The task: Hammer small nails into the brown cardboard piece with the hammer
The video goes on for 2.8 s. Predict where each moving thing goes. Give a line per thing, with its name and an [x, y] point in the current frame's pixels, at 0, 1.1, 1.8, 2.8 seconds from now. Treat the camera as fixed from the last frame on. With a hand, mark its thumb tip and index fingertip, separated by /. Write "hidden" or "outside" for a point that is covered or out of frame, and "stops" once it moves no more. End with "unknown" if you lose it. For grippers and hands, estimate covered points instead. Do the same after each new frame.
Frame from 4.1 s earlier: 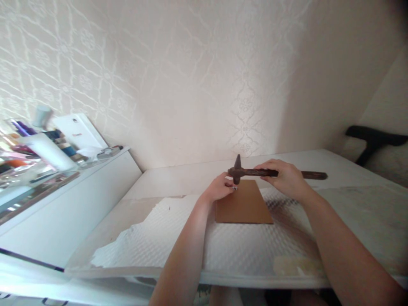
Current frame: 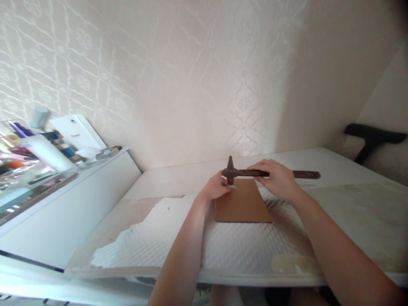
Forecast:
dark hammer with wooden handle: [261, 173] [265, 173] [267, 174] [299, 166]
left hand: [232, 191]/[231, 177] [231, 191]/[230, 178] [228, 199]/[226, 180] [227, 205]/[220, 181]
right hand: [257, 174]/[247, 171] [260, 175]/[250, 171] [262, 175]/[253, 171] [292, 164]/[292, 157]

